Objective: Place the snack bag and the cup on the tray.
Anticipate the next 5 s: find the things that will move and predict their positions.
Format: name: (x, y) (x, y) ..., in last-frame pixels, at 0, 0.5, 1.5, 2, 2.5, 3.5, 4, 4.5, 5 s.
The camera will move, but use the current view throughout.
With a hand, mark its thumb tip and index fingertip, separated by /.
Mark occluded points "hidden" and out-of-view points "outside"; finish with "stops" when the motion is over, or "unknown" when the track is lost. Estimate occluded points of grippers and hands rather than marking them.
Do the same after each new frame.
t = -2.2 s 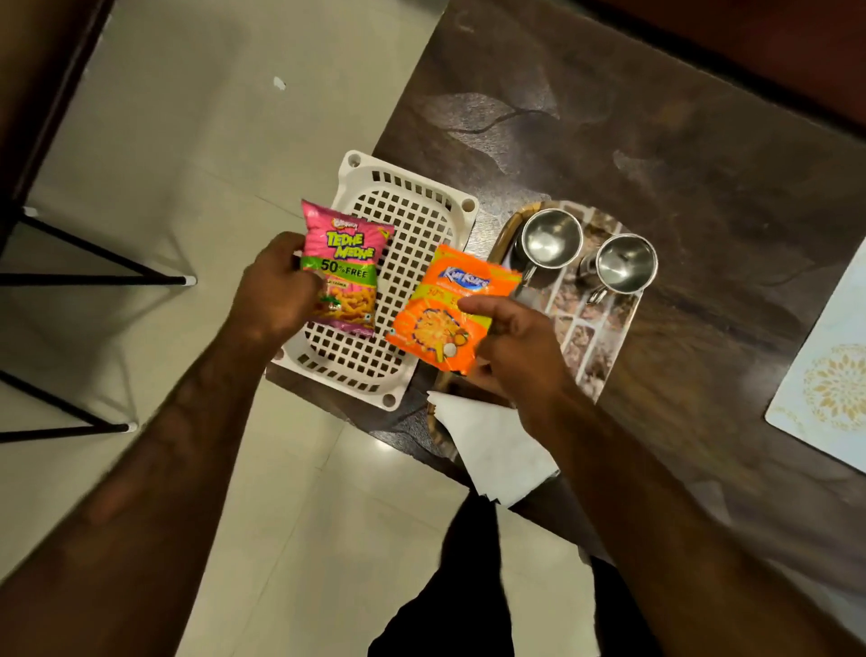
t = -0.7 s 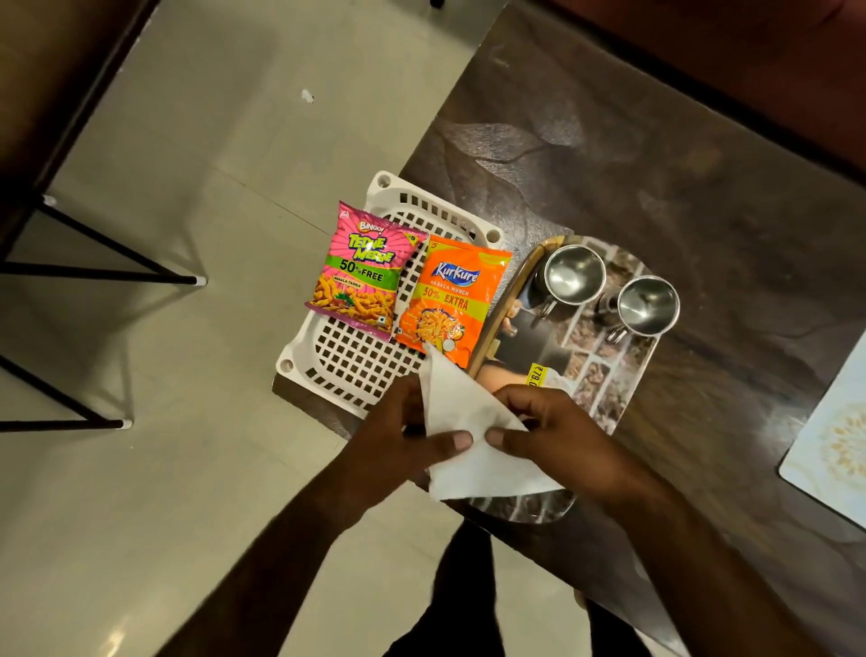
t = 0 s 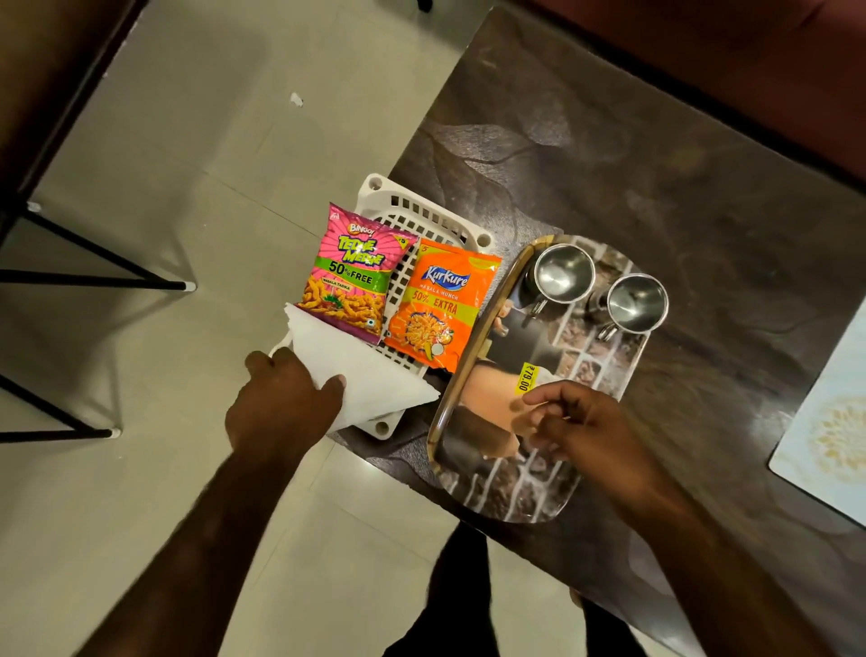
pink Tedhe Medhe snack bag: (355, 272) (355, 272) (355, 272) (355, 272) (355, 272) (355, 272) (373, 271) (488, 274) (625, 426)
orange Kurkure snack bag: (440, 305) (440, 305) (440, 305) (440, 305) (450, 307) (513, 352) stops
left hand: (339, 382)/(290, 368) (503, 352)/(493, 312) (562, 308)/(562, 239) (480, 297)/(471, 260) (429, 338)/(435, 308) (485, 340)/(487, 295) (393, 291)/(333, 251) (522, 307)/(475, 253) (500, 362)/(484, 311)
right hand: (542, 426)/(522, 411) (595, 383)/(611, 362) (597, 319)/(651, 266) (644, 375)/(656, 351) (452, 335)/(452, 321) (519, 371)/(552, 366) (537, 404)/(546, 390) (522, 341)/(522, 330) (611, 406)/(610, 394)

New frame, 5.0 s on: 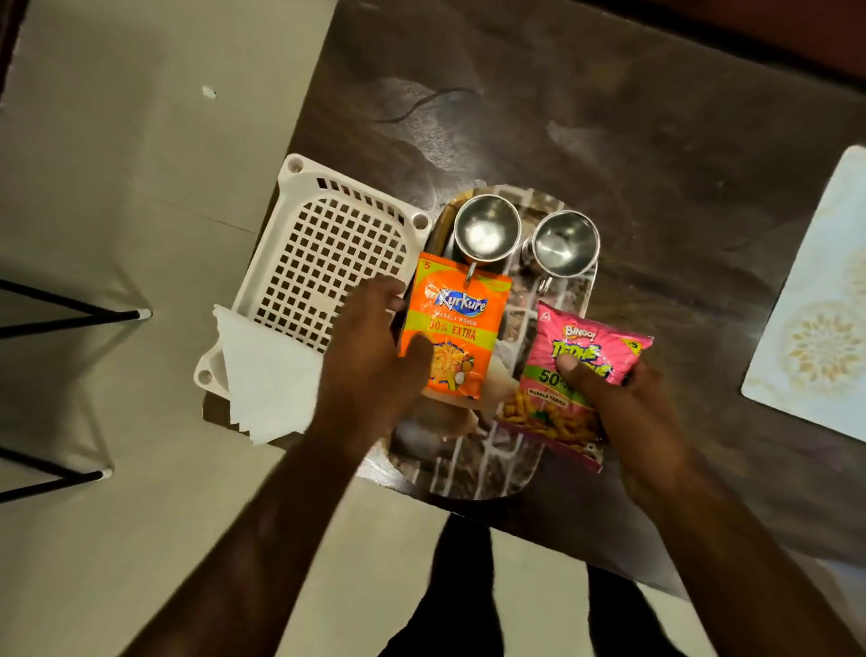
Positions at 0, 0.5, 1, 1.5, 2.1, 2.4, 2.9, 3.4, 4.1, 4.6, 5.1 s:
pink Tedhe Medhe snack bag: (574, 383) (541, 365) (540, 352) stops
folded white paper napkins: (271, 377) (271, 377) (296, 401) (304, 400) (442, 448) (468, 481) (459, 443) (447, 444) stops
white plastic basket: (318, 291) (318, 291) (318, 291) (318, 291) (318, 291) (318, 291) (318, 291) (318, 291) (314, 319) (307, 320) (306, 323)
left hand: (427, 341)/(403, 288) (376, 330)/(365, 286) (336, 345)/(350, 311) (315, 373)/(332, 365) (475, 409)/(490, 389) (423, 458)/(424, 436) (392, 406)/(388, 390) (327, 354)/(323, 333) (338, 406)/(317, 319) (335, 405)/(309, 318) (393, 502)/(388, 502)
right hand: (560, 363)/(561, 350) (524, 338)/(563, 336) (561, 326)/(607, 325) (561, 404)/(566, 371) (464, 451)/(470, 413) (470, 499)/(472, 466) (466, 470)/(469, 452) (445, 505)/(455, 549) (490, 494)/(504, 538) (485, 510)/(516, 557) (566, 146)/(563, 162)

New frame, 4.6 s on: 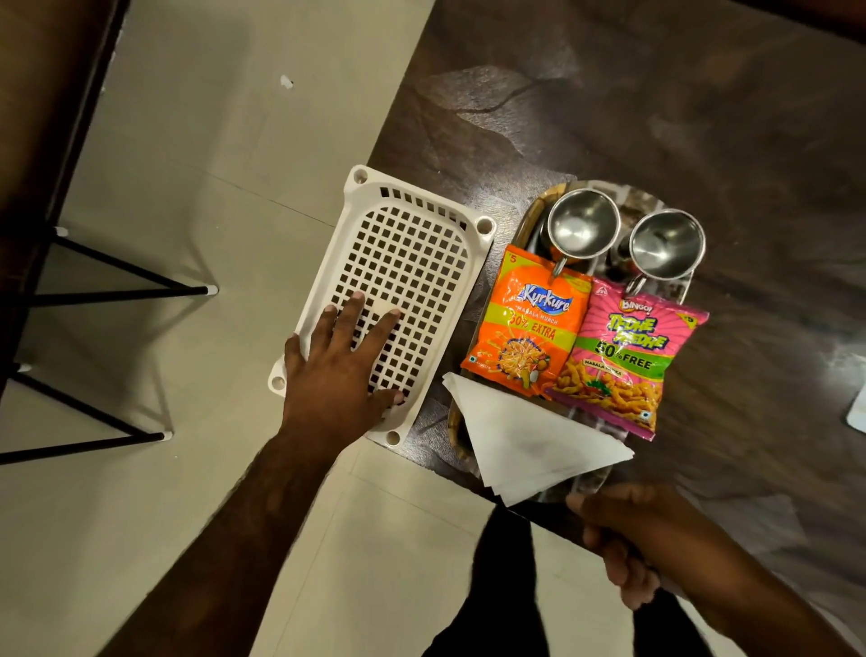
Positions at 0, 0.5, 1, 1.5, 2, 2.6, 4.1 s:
oval patterned serving tray: (568, 343) (568, 343) (568, 343) (607, 376) outside outside outside
left hand: (405, 392)/(387, 304) (459, 494)/(452, 494) (502, 458)/(479, 451) (500, 464)/(461, 417) (788, 392)/(765, 332) outside outside
right hand: (563, 514)/(596, 566) (689, 141)/(683, 158) (572, 159)/(579, 193) (721, 182)/(696, 224) outside outside outside

